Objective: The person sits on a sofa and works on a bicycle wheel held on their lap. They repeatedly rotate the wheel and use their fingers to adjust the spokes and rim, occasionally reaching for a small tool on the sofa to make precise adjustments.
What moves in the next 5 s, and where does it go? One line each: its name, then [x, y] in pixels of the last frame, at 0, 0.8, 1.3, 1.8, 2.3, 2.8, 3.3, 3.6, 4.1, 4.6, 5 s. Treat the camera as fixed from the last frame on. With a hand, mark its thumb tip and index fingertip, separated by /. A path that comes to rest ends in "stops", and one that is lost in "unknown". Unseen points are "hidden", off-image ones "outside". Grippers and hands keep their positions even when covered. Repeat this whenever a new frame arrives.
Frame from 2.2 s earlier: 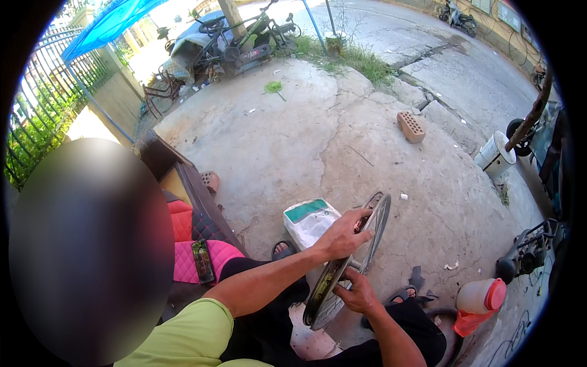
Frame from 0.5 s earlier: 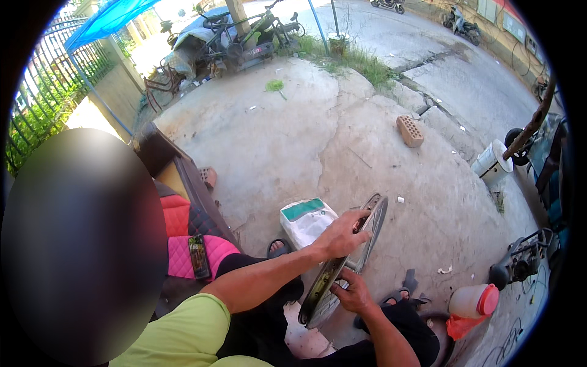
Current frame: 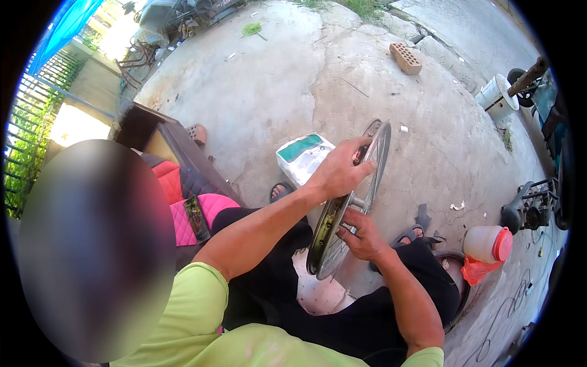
metal spoked bicycle wheel: [349, 200] [352, 201] [372, 195] [368, 204] [368, 200] [368, 198] [370, 196] [368, 194] [373, 194] stops
left hand: [372, 163]/[365, 140] [376, 185]/[373, 145] [368, 205]/[370, 196] [379, 209]/[377, 203] [379, 209]/[379, 199] [380, 210]/[380, 200] [381, 209]/[379, 199] [377, 203]/[373, 197] [375, 205]/[372, 198] stops
right hand: [335, 229]/[331, 220] [343, 224]/[342, 215] [372, 205]/[369, 194] [385, 212]/[381, 198] [390, 207]/[388, 189] [388, 208]/[386, 197] [385, 206]/[386, 199] [382, 205]/[381, 195] [375, 207]/[377, 197] stops

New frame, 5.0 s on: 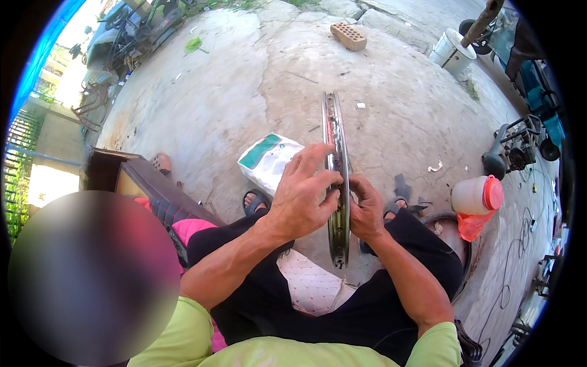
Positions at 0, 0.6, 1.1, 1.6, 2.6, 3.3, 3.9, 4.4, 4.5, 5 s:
metal spoked bicycle wheel: [337, 180] [336, 180] [336, 180] [336, 180] [327, 184] [324, 193] [320, 203] [316, 193] [320, 193] [322, 193]
left hand: [335, 193]/[335, 183] [333, 190]/[334, 182] [334, 191]/[335, 183] [334, 191]/[332, 184] [314, 142]/[323, 158] [318, 143]/[325, 164] [315, 136]/[314, 156] [314, 138]/[311, 155] [318, 142]/[314, 158] [319, 179]/[319, 169]
right hand: [340, 191]/[338, 181] [340, 190]/[337, 181] [340, 191]/[337, 182] [339, 190]/[337, 183] [336, 178]/[334, 169] [332, 163]/[333, 160] [322, 191]/[323, 182] [320, 188]/[320, 179] [319, 191]/[320, 181] [320, 183]/[318, 178]

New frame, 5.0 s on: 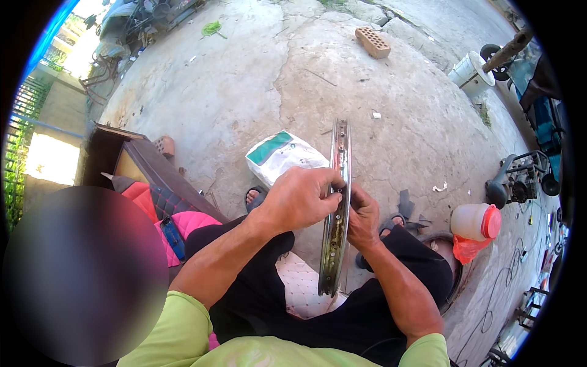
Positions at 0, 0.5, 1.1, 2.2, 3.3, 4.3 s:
left hand: [337, 195]/[339, 185] [332, 190]/[329, 184] [329, 190]/[326, 183] [327, 193]/[330, 183] [320, 190]/[323, 183] [325, 197]/[328, 186]
right hand: [335, 197]/[333, 191] [330, 194]/[328, 188] [324, 193]/[324, 183] [327, 195]/[324, 187] [324, 193]/[321, 184] [324, 196]/[324, 190]

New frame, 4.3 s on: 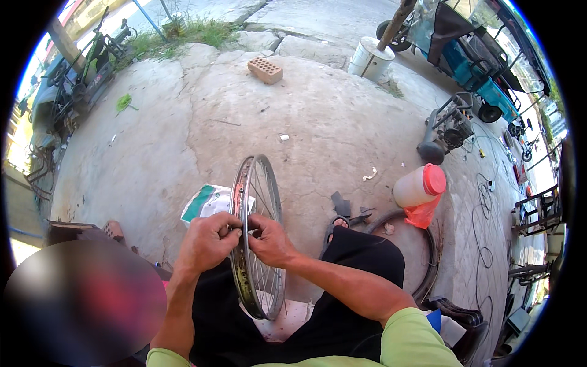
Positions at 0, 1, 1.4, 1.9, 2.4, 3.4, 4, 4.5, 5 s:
left hand: [237, 234]/[236, 224] [235, 223]/[232, 221] [209, 195]/[218, 200] [238, 202]/[241, 212] [250, 210]/[252, 220] [255, 233]/[250, 241] [251, 232]/[243, 240] stops
right hand: [241, 232]/[240, 227] [241, 234]/[238, 231] [251, 233]/[243, 227] [256, 210]/[256, 204] [259, 197]/[259, 193] [251, 214]/[251, 205] [254, 213]/[256, 205] stops

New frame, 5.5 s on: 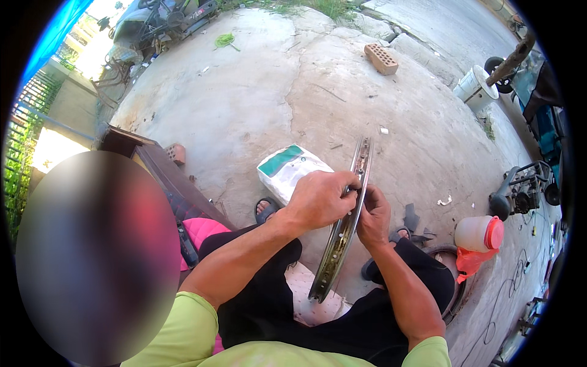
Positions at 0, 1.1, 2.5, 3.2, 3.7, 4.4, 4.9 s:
left hand: [352, 194]/[354, 185] [353, 200]/[354, 192] [349, 201]/[349, 193] [349, 199]/[350, 193] [350, 201]/[351, 194] [341, 168]/[340, 173] [351, 173]/[342, 178]
right hand: [354, 194]/[354, 189] [354, 198]/[356, 189] [349, 199]/[350, 190] [350, 198]/[351, 188] [351, 199]/[351, 189] [351, 198]/[351, 191] [351, 207]/[349, 197]

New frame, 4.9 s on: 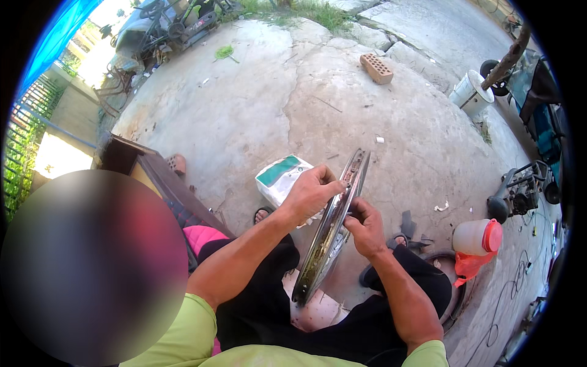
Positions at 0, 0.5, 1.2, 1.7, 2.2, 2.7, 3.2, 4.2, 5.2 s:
metal spoked bicycle wheel: [332, 228] [336, 231] [334, 231] [335, 230] [336, 231] [336, 230] [336, 231] [343, 231] [345, 232]
left hand: [344, 181]/[336, 186] [352, 192]/[344, 196] [349, 194]/[341, 197] [347, 193]/[340, 197] [347, 193]/[339, 197] [348, 194]/[340, 198] [346, 197]/[345, 188] [333, 195]/[336, 191] [334, 195]/[336, 191]
right hand: [344, 214]/[342, 204] [356, 197]/[357, 193] [352, 200]/[352, 195] [353, 198]/[353, 194] [355, 199]/[352, 193] [357, 198]/[353, 194] [350, 201]/[341, 196] [334, 199]/[329, 195] [334, 201]/[328, 195]

